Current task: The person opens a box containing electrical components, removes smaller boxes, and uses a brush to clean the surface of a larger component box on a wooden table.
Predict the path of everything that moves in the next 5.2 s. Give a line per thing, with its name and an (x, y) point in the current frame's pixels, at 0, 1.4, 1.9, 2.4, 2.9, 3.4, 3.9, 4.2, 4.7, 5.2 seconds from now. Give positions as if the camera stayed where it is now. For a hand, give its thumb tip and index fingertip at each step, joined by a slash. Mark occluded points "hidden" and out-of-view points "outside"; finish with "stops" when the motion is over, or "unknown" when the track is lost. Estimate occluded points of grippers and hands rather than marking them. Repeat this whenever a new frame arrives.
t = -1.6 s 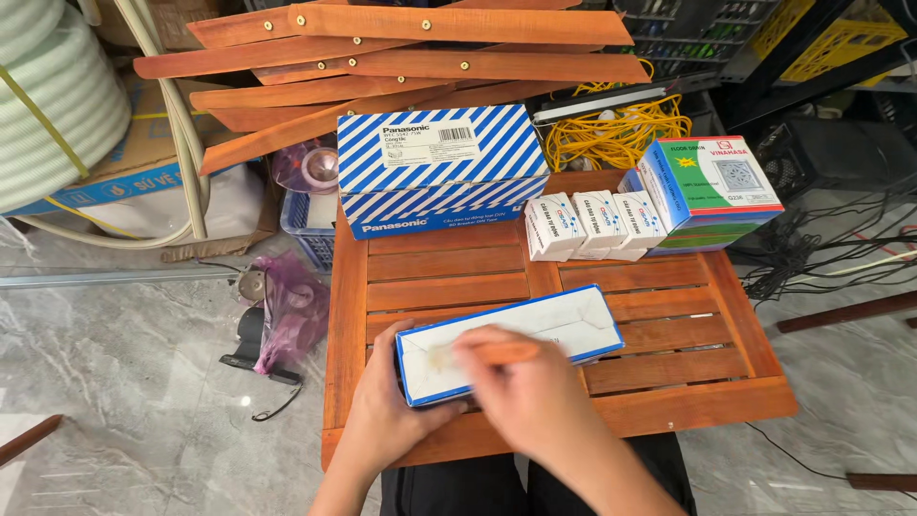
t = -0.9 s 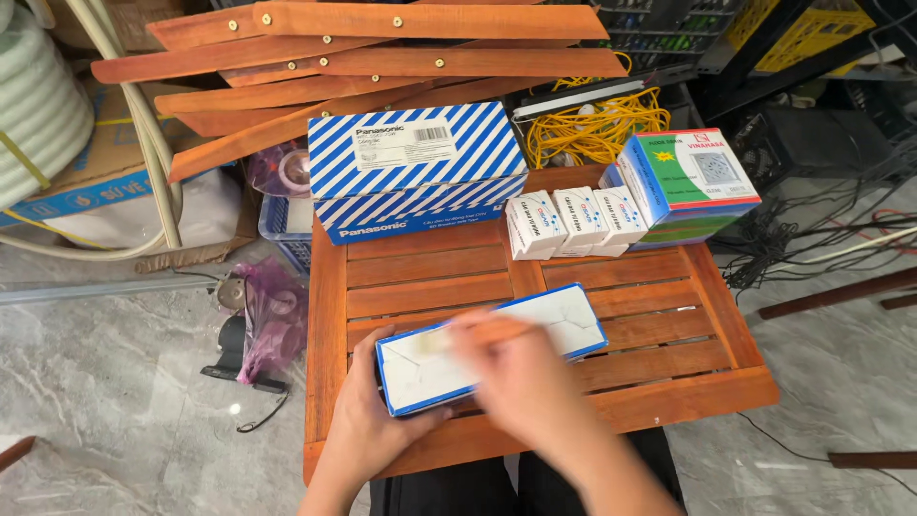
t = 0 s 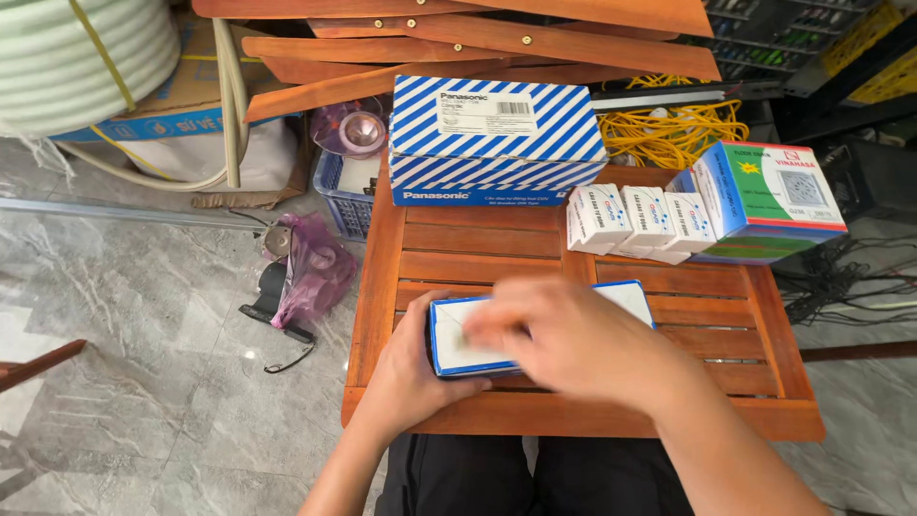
long blue and white Panasonic socket box: (533, 328) (531, 329) (528, 333) (537, 331) (535, 327) (537, 329) (543, 339) (557, 370) (540, 316) (548, 317)
paintbrush with orange handle: (490, 333) (568, 332) (597, 296) (618, 277) (656, 302) (688, 282) (748, 306) (727, 366) (732, 341) (518, 307)
left hand: (486, 384)/(453, 298) (486, 383)/(445, 297) (486, 383)/(446, 297) (486, 381)/(446, 295) (482, 380)/(443, 294) (486, 381)/(444, 294) (486, 384)/(451, 304) (492, 450)/(465, 320) (490, 371)/(449, 310) (491, 369)/(451, 270)
right hand: (477, 352)/(472, 367) (549, 342)/(543, 358) (577, 311)/(564, 327) (613, 283)/(588, 281) (638, 306)/(630, 325) (669, 302)/(655, 328) (725, 327)/(693, 323) (732, 382)/(697, 367) (727, 330)/(696, 323) (521, 293)/(505, 298)

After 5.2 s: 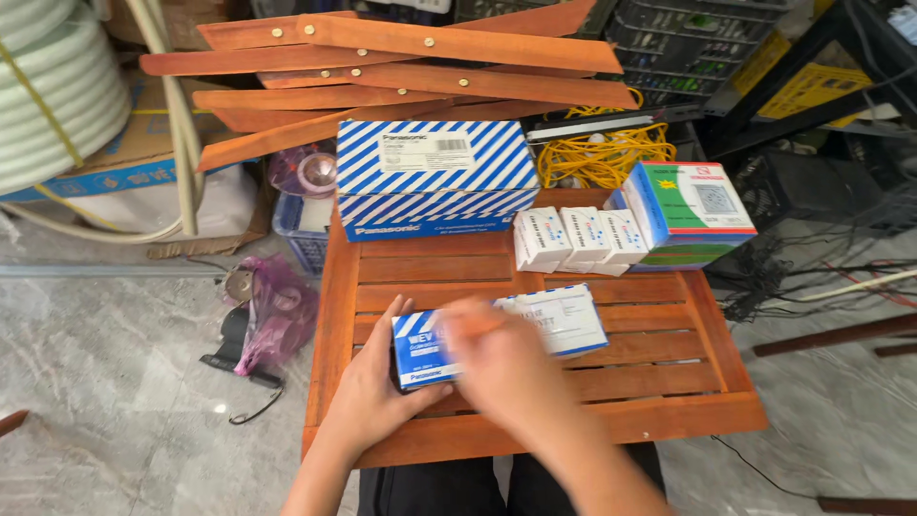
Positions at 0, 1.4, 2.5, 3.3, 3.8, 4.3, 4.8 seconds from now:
paintbrush with orange handle: (466, 328) (423, 388) (598, 324) (442, 291) (473, 319) (504, 281) (533, 283)
right hand: (466, 314)/(454, 320) (428, 376)/(412, 370) (592, 318)/(583, 312) (428, 305)/(421, 315) (454, 329)/(455, 337) (491, 310)/(488, 324) (523, 294)/(516, 300)

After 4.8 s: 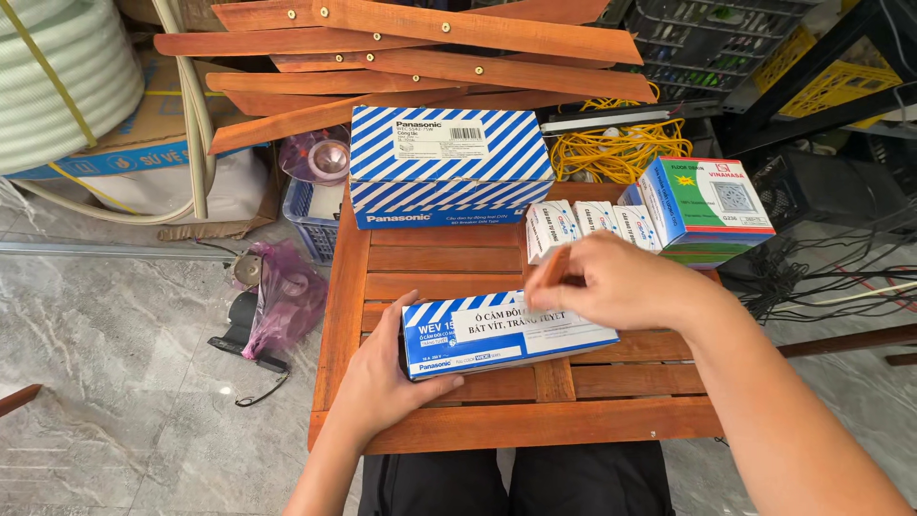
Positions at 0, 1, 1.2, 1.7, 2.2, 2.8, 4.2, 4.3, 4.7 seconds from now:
long blue and white Panasonic socket box: (507, 333) (505, 330) (504, 329) (502, 328) (474, 301) (662, 356) (579, 306) stops
paintbrush with orange handle: (546, 280) (616, 275) (623, 261) (675, 293) (684, 333) outside (768, 299) (710, 329) (764, 336)
left hand: (459, 382)/(415, 298) (455, 380)/(416, 298) (456, 381)/(416, 298) (448, 384)/(413, 329) (464, 354)/(386, 230) (649, 411)/(653, 301) (576, 352)/(576, 250) (575, 352)/(583, 255) (575, 355)/(574, 253)
right hand: (536, 290)/(528, 296) (605, 282)/(595, 292) (610, 280)/(601, 294) (663, 300)/(646, 317) (668, 339)/(646, 349) outside/(905, 390) (733, 281)/(716, 276) (697, 299)/(674, 284) (725, 309)/(712, 302)

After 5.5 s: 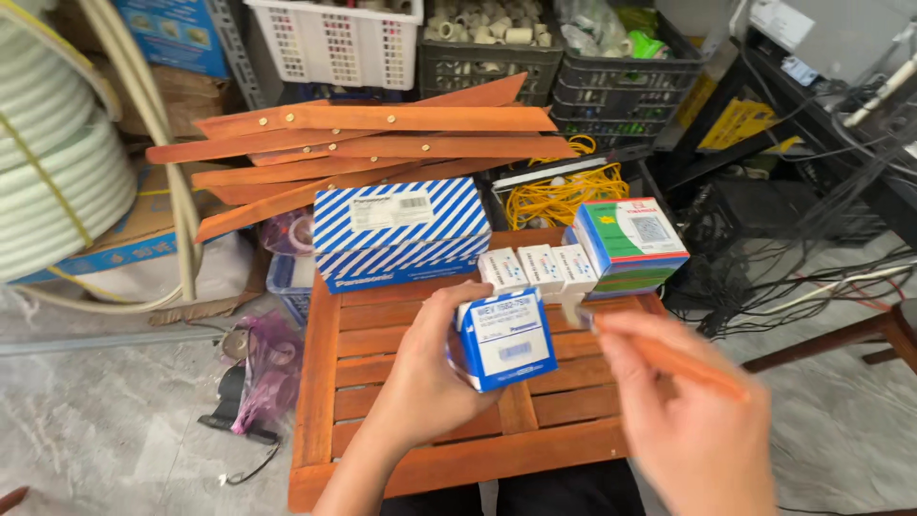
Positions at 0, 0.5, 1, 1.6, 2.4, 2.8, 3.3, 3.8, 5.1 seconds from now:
long blue and white Panasonic socket box: (503, 337) (494, 336) (492, 339) (495, 338) (433, 389) (386, 400) (397, 379) (447, 371) (523, 393)
paintbrush with orange handle: (652, 350) (572, 408) (569, 375) (606, 317) (653, 390) (594, 399) (591, 400) (646, 421) (554, 365)
left hand: (510, 373)/(485, 290) (500, 375)/(483, 296) (500, 372)/(488, 295) (511, 376)/(484, 295) (381, 456)/(413, 397) (284, 452)/(298, 429) (411, 392)/(407, 334) (492, 396)/(491, 308) (510, 447)/(500, 364)
right hand: (613, 335)/(604, 320) (533, 428)/(500, 411) (558, 373)/(528, 345) (578, 338)/(550, 319) (636, 400)/(616, 404) (581, 409)/(565, 412) (578, 410)/(564, 412) (634, 428)/(610, 424) (527, 372)/(503, 353)

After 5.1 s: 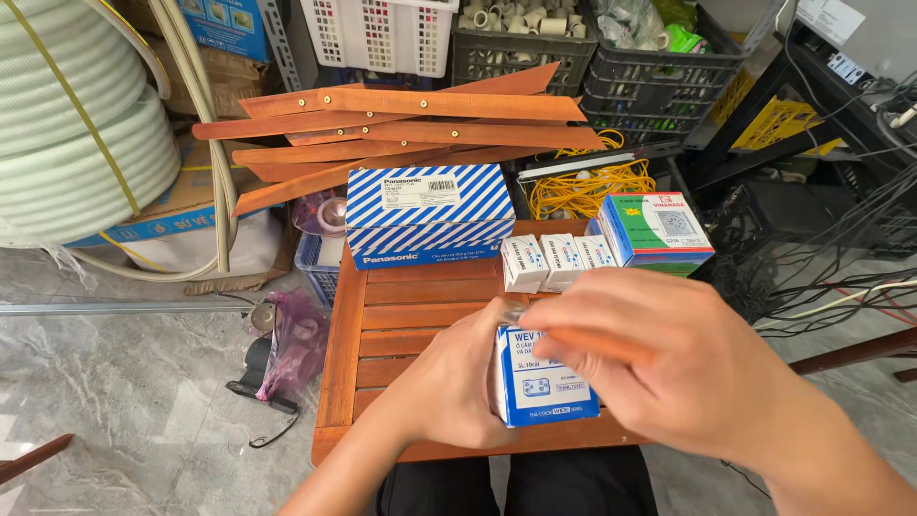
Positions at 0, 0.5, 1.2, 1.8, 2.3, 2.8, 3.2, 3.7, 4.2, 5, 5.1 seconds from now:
long blue and white Panasonic socket box: (542, 371) (535, 365) (535, 362) (532, 371) (543, 381) (543, 381) (542, 384) (570, 410) (593, 398) (464, 337) (459, 343)
paintbrush with orange handle: (576, 337) (595, 362) (650, 319) (613, 381) (589, 441) (712, 435) (719, 435) (708, 442) (755, 407) (565, 373) (535, 423)
left hand: (526, 421)/(521, 342) (508, 420)/(526, 328) (524, 415)/(531, 324) (520, 427)/(534, 321) (540, 427)/(542, 331) (542, 433)/(533, 323) (539, 437)/(533, 325) (569, 507)/(586, 378) (499, 431)/(507, 357) (400, 330)/(416, 262) (419, 307)/(403, 256)
right hand: (550, 342)/(528, 324) (575, 363)/(545, 350) (615, 345)/(584, 341) (563, 373)/(557, 364) (534, 425)/(528, 417) (648, 414)/(620, 423) (655, 431)/(618, 454) (610, 487)/(699, 472) (684, 454)/(745, 426) (528, 428)/(540, 362) (495, 443)/(517, 386)

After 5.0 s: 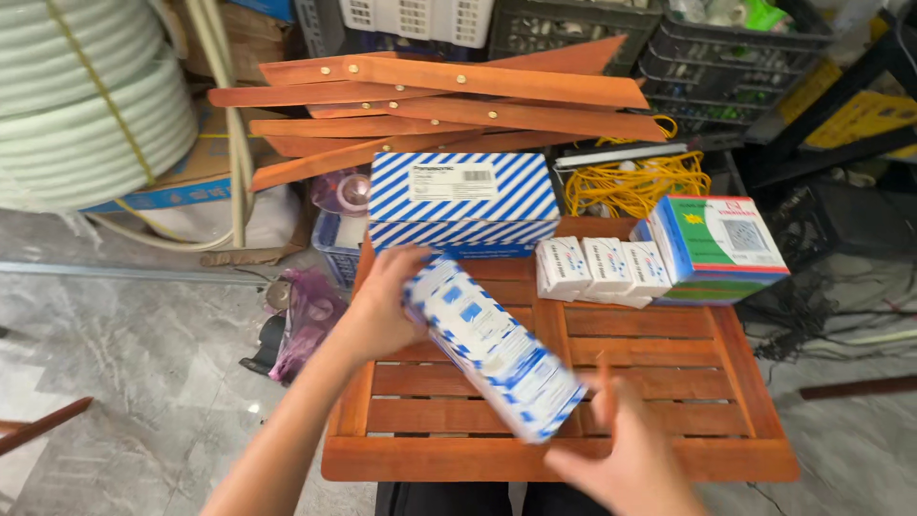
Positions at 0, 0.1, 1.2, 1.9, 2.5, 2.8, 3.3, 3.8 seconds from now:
long blue and white Panasonic socket box: (491, 345) (486, 352) (470, 335) (469, 361) (445, 293) (446, 286) (441, 281) (447, 277)
paintbrush with orange handle: (603, 397) (562, 442) (560, 392) (508, 337) (443, 284) (477, 304) (541, 302) (777, 258)
left hand: (423, 336)/(445, 262) (445, 312)/(431, 254) (465, 387)/(430, 333) (513, 466)/(455, 380) (409, 348)/(317, 309) (396, 329)/(353, 276) (402, 317)/(361, 266) (462, 383)/(439, 340)
right hand: (557, 453)/(574, 381) (516, 459)/(544, 399) (528, 421)/(561, 428) (474, 392)/(512, 377) (481, 321)/(469, 306) (508, 297)/(499, 297) (543, 313)/(563, 311) (685, 280)/(764, 280)

